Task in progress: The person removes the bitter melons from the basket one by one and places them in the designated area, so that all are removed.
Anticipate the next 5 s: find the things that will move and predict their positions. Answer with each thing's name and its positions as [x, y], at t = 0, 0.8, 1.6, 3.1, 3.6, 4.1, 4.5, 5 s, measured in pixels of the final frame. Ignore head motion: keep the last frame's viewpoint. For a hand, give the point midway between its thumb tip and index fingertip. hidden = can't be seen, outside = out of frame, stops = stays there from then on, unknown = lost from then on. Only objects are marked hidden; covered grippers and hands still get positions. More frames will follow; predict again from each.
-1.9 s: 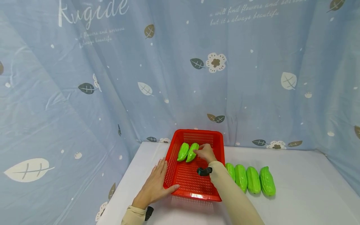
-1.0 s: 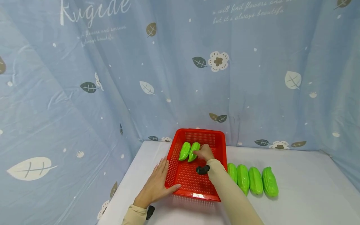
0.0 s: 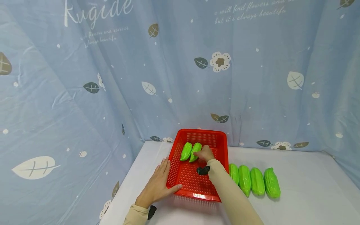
green bitter melon: [196, 152] [196, 152] [196, 152] [196, 147] [198, 144] [205, 142] [212, 143] [225, 145]
right hand: [195, 155] [195, 155] [195, 154] [199, 149] [200, 145] [208, 144] [217, 144] [230, 146]

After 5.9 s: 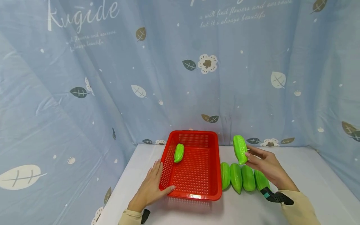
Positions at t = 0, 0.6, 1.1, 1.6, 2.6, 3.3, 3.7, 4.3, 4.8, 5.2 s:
green bitter melon: [240, 149] [258, 154] [268, 160] [272, 164] [274, 171] [275, 175] [274, 177] [275, 179] stops
right hand: [247, 151] [265, 158] [276, 164] [281, 168] [282, 174] [282, 178] [282, 180] [282, 182] stops

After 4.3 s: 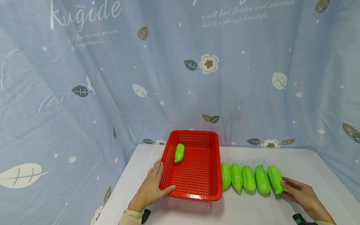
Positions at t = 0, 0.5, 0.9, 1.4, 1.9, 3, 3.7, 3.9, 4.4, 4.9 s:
right hand: [282, 183] [282, 184] [282, 185] [282, 186] [284, 186] [287, 173] [279, 169] [276, 167] [257, 159] [238, 151]

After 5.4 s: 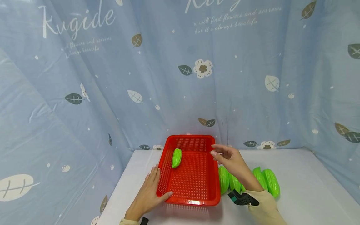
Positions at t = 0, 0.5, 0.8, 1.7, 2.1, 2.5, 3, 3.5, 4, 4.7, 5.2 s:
right hand: [211, 151] [193, 151] [187, 153] [180, 155] [179, 155] [179, 156] [178, 158] [176, 162] stops

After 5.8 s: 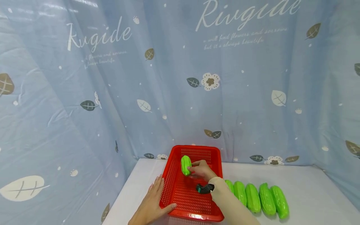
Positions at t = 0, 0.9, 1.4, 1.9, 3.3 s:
green bitter melon: [186, 166] [200, 166] [219, 168] [237, 169] hidden
right hand: [187, 169] [204, 169] [223, 171] [243, 173] unknown

